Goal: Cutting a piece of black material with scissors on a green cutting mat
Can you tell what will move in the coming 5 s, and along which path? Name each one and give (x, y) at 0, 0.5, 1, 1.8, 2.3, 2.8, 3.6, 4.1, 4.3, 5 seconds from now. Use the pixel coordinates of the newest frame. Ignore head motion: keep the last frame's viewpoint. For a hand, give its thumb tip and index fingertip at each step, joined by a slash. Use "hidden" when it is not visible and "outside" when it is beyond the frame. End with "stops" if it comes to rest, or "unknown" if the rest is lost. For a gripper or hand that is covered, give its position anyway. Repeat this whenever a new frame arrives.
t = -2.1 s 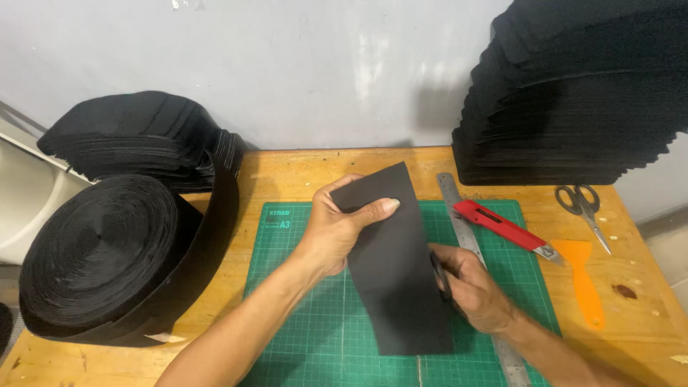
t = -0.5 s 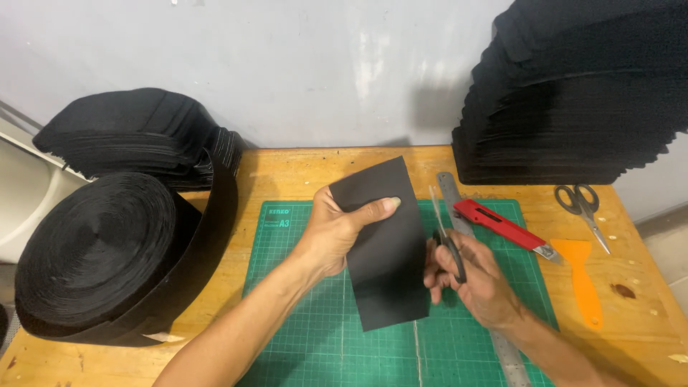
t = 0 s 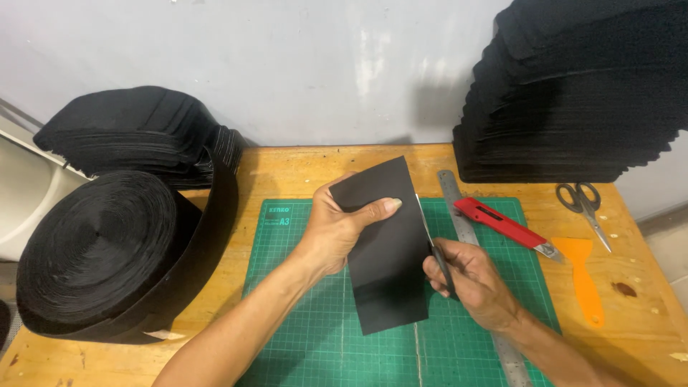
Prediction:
black rectangular fabric piece: (385, 245) (387, 247) (388, 250) (391, 253) (393, 256) (394, 258) (391, 258) (395, 264) stops
black-handled scissors: (433, 246) (434, 244) (435, 243) (437, 241) (440, 240) (443, 238) stops
left hand: (396, 204)/(380, 191) (401, 209)/(386, 202) (404, 212)/(391, 199) (405, 210)/(400, 205) (408, 214)/(401, 211) (408, 216)/(405, 205) (406, 212)/(404, 208) (409, 217)/(407, 210) (408, 216)/(404, 211) (412, 219)/(410, 215)
right hand: (433, 261)/(445, 281) (430, 264)/(440, 277) (432, 261)/(447, 279) (434, 254)/(445, 275) (431, 254)/(444, 275) (437, 251)/(432, 269) (444, 246)/(446, 272) (437, 249)/(451, 277) (431, 250)/(442, 276) (438, 245)/(447, 274)

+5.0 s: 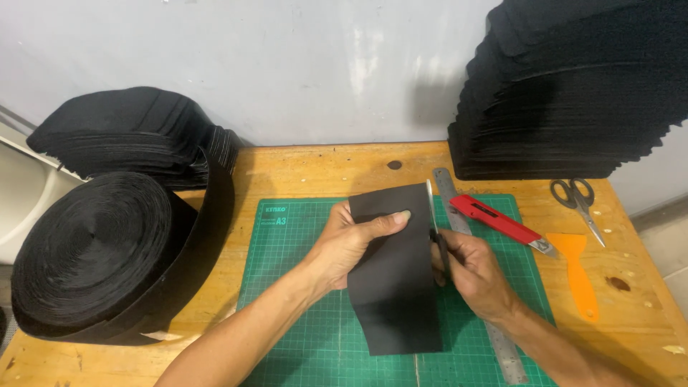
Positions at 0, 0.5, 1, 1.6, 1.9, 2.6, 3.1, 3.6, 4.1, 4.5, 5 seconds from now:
black rectangular fabric piece: (392, 268) (391, 266) (376, 228) (374, 242) (360, 240) (362, 242) (339, 221) (335, 218) (335, 219) (336, 224) (344, 227)
black-handled scissors: (437, 233) (442, 225) (432, 232) (436, 222) (441, 222) (441, 224) (426, 243) (416, 253) stops
left hand: (407, 218)/(404, 214) (402, 214)/(400, 202) (344, 168)/(343, 173) (410, 252)/(406, 233) (399, 234)/(393, 233) (407, 265)/(390, 246) (380, 211)/(342, 194) (374, 204)/(336, 188) (375, 204)/(339, 189) (378, 207)/(344, 192) (384, 214)/(348, 197)
right hand: (433, 243)/(442, 272) (434, 243)/(441, 265) (422, 254)/(426, 245) (428, 239)/(436, 226) (423, 244)/(432, 225) (424, 241)/(434, 231) (428, 262)/(418, 272) (415, 271)/(412, 282) (415, 270)/(418, 282) (420, 265)/(414, 276) (421, 268)/(423, 285)

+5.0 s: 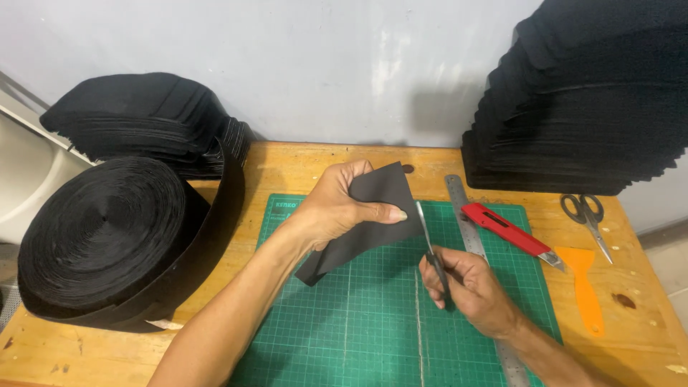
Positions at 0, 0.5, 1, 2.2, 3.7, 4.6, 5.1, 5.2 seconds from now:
black rectangular fabric piece: (361, 227) (369, 237) (374, 244) (372, 243) (371, 234) (367, 246) (357, 230) (355, 223)
black-handled scissors: (432, 253) (433, 250) (438, 250) (441, 247) (456, 231) (447, 227) (443, 242) (436, 249)
left hand: (403, 216)/(367, 196) (410, 229)/(381, 206) (417, 239)/(383, 215) (413, 220)/(410, 218) (409, 209)/(389, 213) (417, 230)/(396, 227) (406, 215)/(392, 174) (401, 208)/(389, 179)
right hand: (432, 273)/(434, 290) (432, 269)/(425, 280) (433, 266)/(433, 281) (436, 266)/(417, 263) (455, 248)/(441, 266) (435, 256)/(451, 236) (439, 262)/(429, 269) (432, 267)/(421, 280)

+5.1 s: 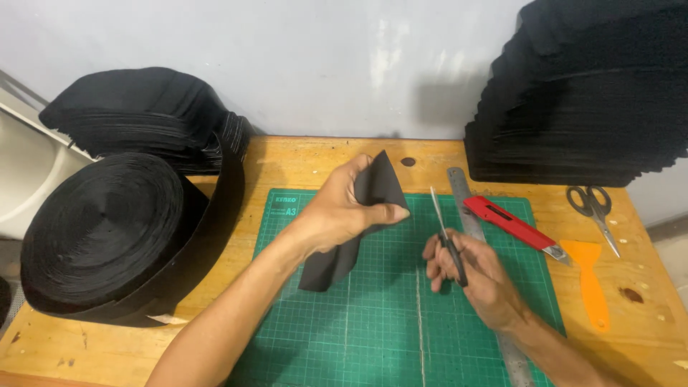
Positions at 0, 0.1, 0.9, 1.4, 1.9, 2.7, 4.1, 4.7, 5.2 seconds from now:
black rectangular fabric piece: (357, 225) (354, 218) (356, 220) (354, 219) (356, 220) (354, 220) (356, 223) (359, 225) (375, 239)
black-handled scissors: (445, 236) (437, 244) (427, 249) (426, 247) (428, 250) (426, 248) (427, 247) (430, 248) (474, 227)
left hand: (406, 210)/(392, 168) (401, 203)/(389, 173) (405, 201)/(387, 174) (402, 201)/(384, 159) (405, 202)/(390, 172) (402, 198)/(390, 171) (406, 204)/(388, 178) (408, 206)/(391, 179) (423, 221)/(419, 189)
right hand: (441, 257)/(430, 264) (433, 262)/(422, 275) (423, 266)/(422, 284) (424, 269)/(423, 283) (425, 268)/(424, 286) (425, 263)/(430, 285) (431, 265)/(432, 287) (430, 267)/(439, 286) (442, 258)/(446, 229)

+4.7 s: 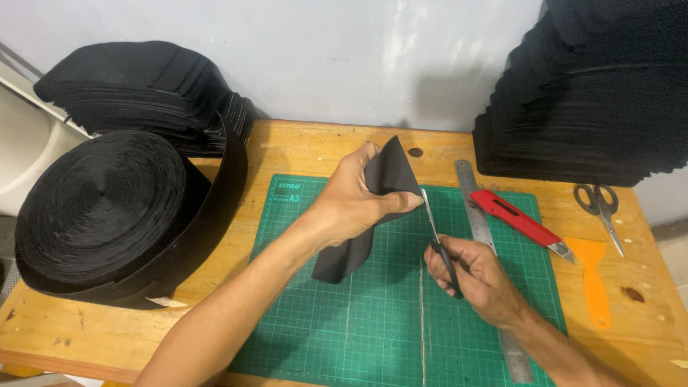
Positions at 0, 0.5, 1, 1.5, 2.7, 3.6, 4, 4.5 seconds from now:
black rectangular fabric piece: (368, 215) (383, 230) (382, 231) (364, 214) stops
black-handled scissors: (437, 241) (483, 221) (465, 222) (442, 239) (438, 241) (437, 241) (437, 239) (458, 225)
left hand: (419, 197)/(403, 169) (434, 213)/(430, 180) (430, 220)/(423, 191) (414, 197)/(406, 176) (413, 198)/(415, 160) (412, 199)/(415, 161) (415, 197)/(415, 161) (419, 201)/(420, 159)
right hand: (436, 260)/(445, 280) (450, 251)/(455, 223) (457, 239)/(453, 245) (442, 262)/(446, 280) (438, 261)/(446, 281) (438, 259)/(439, 280) (437, 259)/(435, 277) (457, 252)/(444, 257)

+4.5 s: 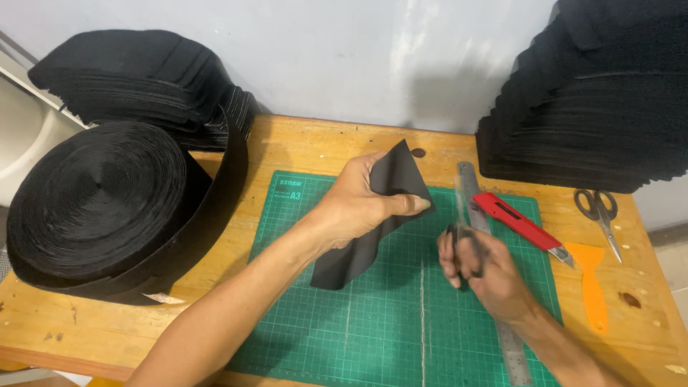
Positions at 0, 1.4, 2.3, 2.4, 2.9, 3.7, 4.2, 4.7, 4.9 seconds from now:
black rectangular fabric piece: (372, 219) (427, 224) (389, 139) (385, 133) (391, 138) (402, 144) (408, 150) (411, 166) (394, 164)
black-handled scissors: (461, 228) (469, 225) (470, 230) (463, 235) (457, 237) (458, 234) (463, 230) (487, 216) (476, 225)
left hand: (426, 203)/(427, 160) (434, 222)/(433, 178) (409, 176)/(400, 147) (407, 174)/(397, 143) (413, 180)/(406, 154) (422, 196)/(415, 164) (429, 210)/(418, 170) (436, 208)/(426, 169) (412, 181)/(407, 161)
right hand: (459, 255)/(447, 260) (453, 241)/(479, 220) (467, 247)/(458, 264) (461, 253)/(453, 269) (456, 263)/(463, 278) (457, 252)/(453, 270) (458, 250)/(456, 267) (464, 240)/(465, 232) (455, 253)/(456, 249)

